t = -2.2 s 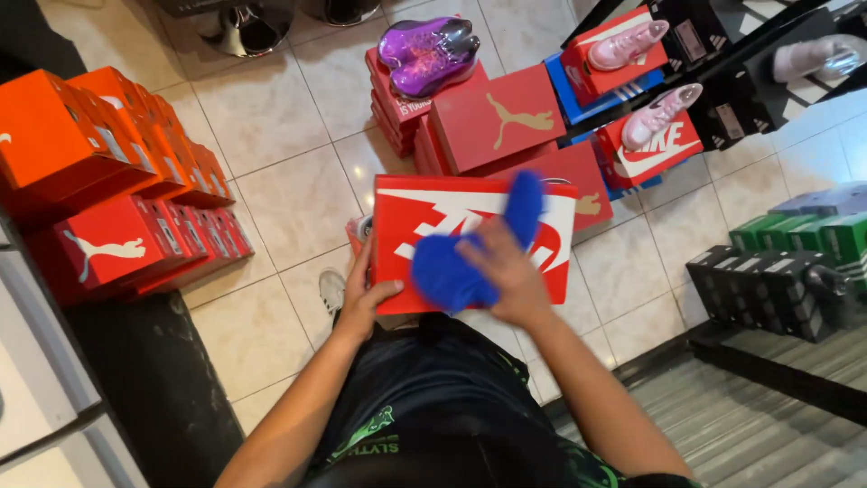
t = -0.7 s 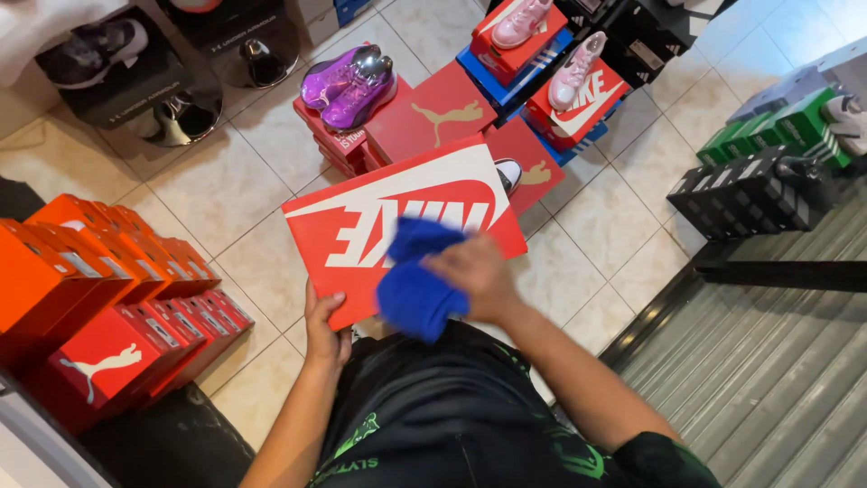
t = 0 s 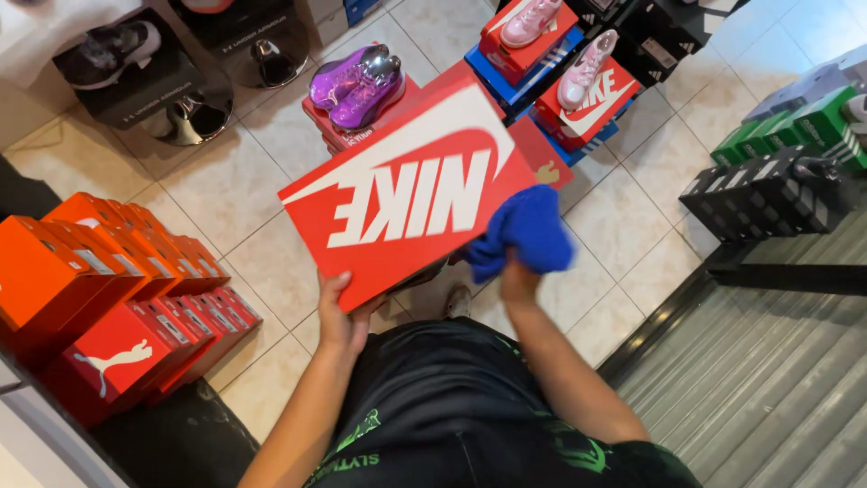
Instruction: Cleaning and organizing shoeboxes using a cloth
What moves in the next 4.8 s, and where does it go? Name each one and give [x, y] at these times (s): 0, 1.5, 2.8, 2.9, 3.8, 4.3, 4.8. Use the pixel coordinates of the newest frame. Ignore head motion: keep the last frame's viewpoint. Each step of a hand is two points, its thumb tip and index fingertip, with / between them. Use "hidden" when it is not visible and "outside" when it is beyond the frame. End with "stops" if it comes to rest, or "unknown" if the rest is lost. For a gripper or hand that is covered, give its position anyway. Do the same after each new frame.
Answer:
red Nike shoebox: [406, 197] [425, 228] [519, 185] [516, 199] [512, 234] [508, 240] [501, 247]
blue cloth: [526, 233] [553, 243] [568, 246] [591, 200] [603, 196] [654, 179] [527, 265]
left hand: [347, 269]/[341, 250] [351, 276]/[333, 244] [451, 228]/[440, 186] [417, 224]/[449, 205] [439, 258]/[421, 222] [441, 252]/[414, 221] [439, 250]/[413, 224]
right hand: [476, 271]/[477, 256] [551, 234]/[533, 232] [595, 198]/[569, 207] [595, 202]/[571, 213] [588, 197]/[588, 214] [616, 194]/[631, 203] [530, 300]/[501, 275]

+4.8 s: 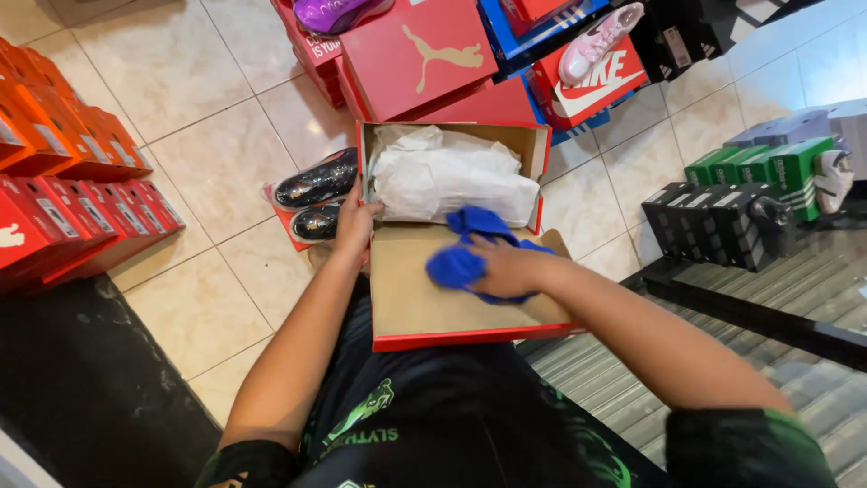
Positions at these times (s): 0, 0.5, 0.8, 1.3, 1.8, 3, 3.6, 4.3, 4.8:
red Nike shoebox: [455, 224] [457, 219] [463, 207] [469, 150] [456, 145] [237, 176] [105, 181] outside outside
blue cloth: [474, 253] [535, 239] [625, 235] [550, 219] [556, 212] [473, 241] [194, 223] [33, 242] [105, 245]
left hand: [386, 210]/[365, 172] [382, 209]/[359, 175] [385, 201]/[365, 166] [371, 162]/[370, 156] [394, 169]/[371, 149] [200, 258]/[191, 253] [24, 248]/[30, 240] outside outside
right hand: [467, 293]/[445, 257] [564, 250]/[528, 233] [620, 244]/[624, 221] [563, 184]/[573, 156] [567, 155]/[549, 148] [458, 208]/[437, 198] [150, 190]/[180, 156] outside/[21, 195] [78, 230]/[95, 221]

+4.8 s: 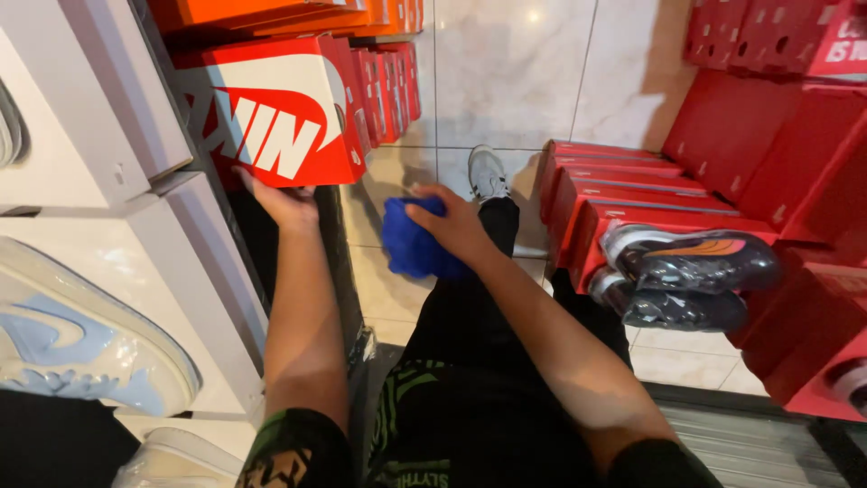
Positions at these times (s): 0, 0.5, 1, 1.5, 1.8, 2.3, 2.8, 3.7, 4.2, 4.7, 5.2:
blue cloth: [417, 240] [750, 482] outside outside outside outside outside hidden outside outside outside
black and white sneaker: [851, 386] [851, 386] outside outside outside outside outside outside outside outside outside
left hand: [234, 167]/[265, 153] [653, 312]/[651, 288] outside outside outside outside outside outside unknown
right hand: [402, 214]/[411, 192] outside/[827, 430] outside outside outside outside outside outside outside outside outside

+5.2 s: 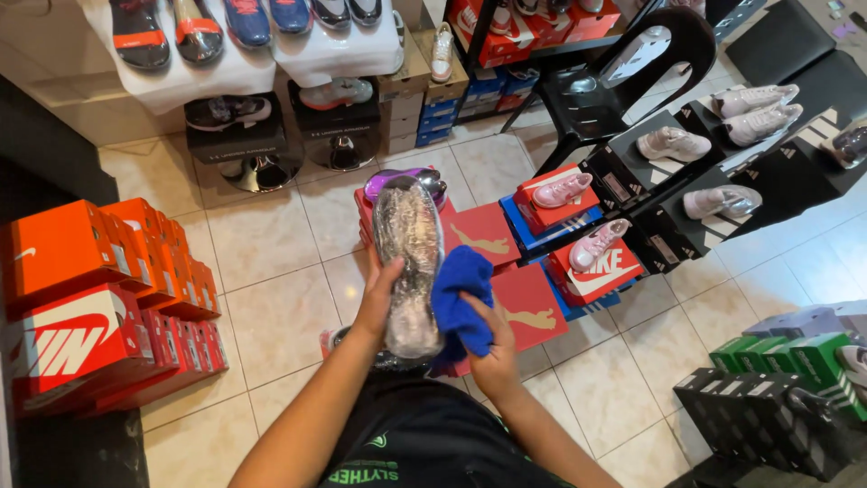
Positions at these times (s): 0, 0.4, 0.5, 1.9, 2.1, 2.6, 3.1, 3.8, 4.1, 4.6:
blue cloth: [462, 301] [417, 259] [415, 280] [468, 324] [414, 312] [274, 337] [187, 324] [126, 321] [190, 307] [331, 349]
black and white sneaker: [409, 268] [412, 237] [396, 235] [389, 325] [337, 312] [215, 318] [123, 314] [61, 323] [69, 323] hidden
left hand: [417, 264]/[399, 228] [422, 271]/[379, 230] [403, 260]/[352, 226] [337, 307]/[360, 285] [270, 303]/[303, 294] [127, 343]/[180, 335] [71, 325]/[69, 340] [52, 330]/[9, 363] [45, 327]/[29, 340] [261, 333]/[247, 326]
right hand: [450, 331]/[456, 295] [419, 289]/[416, 260] [411, 319]/[408, 291] [469, 257]/[438, 248] [419, 276]/[405, 254] [271, 327]/[275, 284] [193, 323]/[186, 293] [122, 324]/[116, 294] [199, 306]/[195, 292] [357, 326]/[333, 336]

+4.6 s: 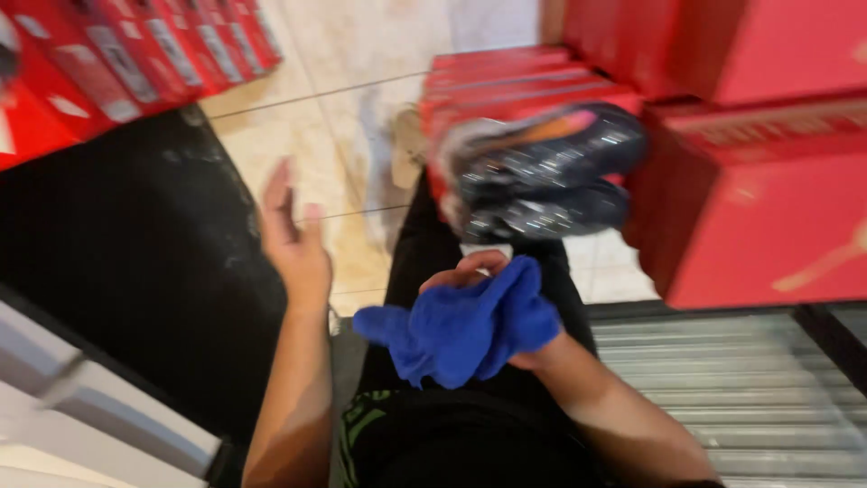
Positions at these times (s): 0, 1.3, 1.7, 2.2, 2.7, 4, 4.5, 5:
blue cloth: [461, 325] [521, 263] [504, 249] [486, 293] [720, 307] [503, 157] [539, 99] [500, 149]
pair of black plastic-wrapped shoes: [542, 174] [542, 171] [544, 175] [519, 231] outside [820, 260] stops
left hand: [311, 200]/[280, 171] [495, 208]/[486, 144] [492, 209]/[512, 149] [499, 313]/[508, 256] outside [449, 137]/[422, 105] [441, 145]/[423, 118] [439, 150]/[414, 119]
right hand: [525, 285]/[463, 266] [573, 222]/[539, 220] [554, 217]/[509, 215] [550, 265]/[513, 258] [752, 305]/[706, 294] [480, 174]/[505, 123] [523, 107]/[557, 74] [480, 167]/[483, 116]

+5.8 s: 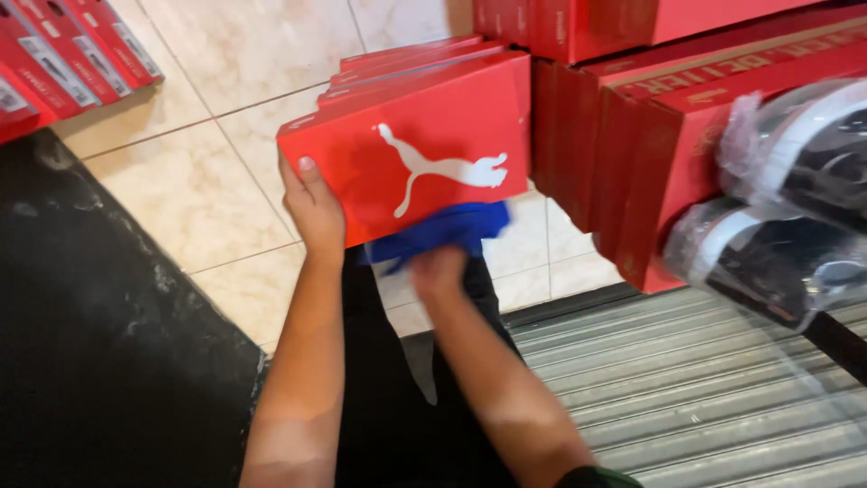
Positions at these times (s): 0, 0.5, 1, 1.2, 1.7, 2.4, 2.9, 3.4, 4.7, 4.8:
blue cloth: [440, 233] [490, 308] [521, 307] [471, 266] [419, 280] [505, 217] [501, 210] [276, 277] [200, 198] [214, 207]
red Puma shoebox with white logo: [413, 156] [414, 158] [424, 216] [428, 210] [438, 203] [422, 155] [413, 143] [185, 235] [127, 181] [117, 183]
left hand: [305, 150]/[282, 129] [305, 181]/[279, 145] [375, 332]/[321, 292] [361, 308]/[337, 277] [344, 309]/[328, 277] [271, 190]/[270, 147] [322, 149]/[303, 135] [118, 245]/[119, 239] [132, 172]/[118, 165] [137, 172]/[122, 164]
right hand: [426, 210]/[422, 194] [399, 272]/[401, 259] [515, 337]/[492, 278] [441, 310]/[416, 248] [413, 319]/[375, 280] [516, 201]/[550, 156] [473, 185]/[480, 158] [278, 256]/[284, 219] [212, 192]/[201, 164] [224, 199]/[216, 186]

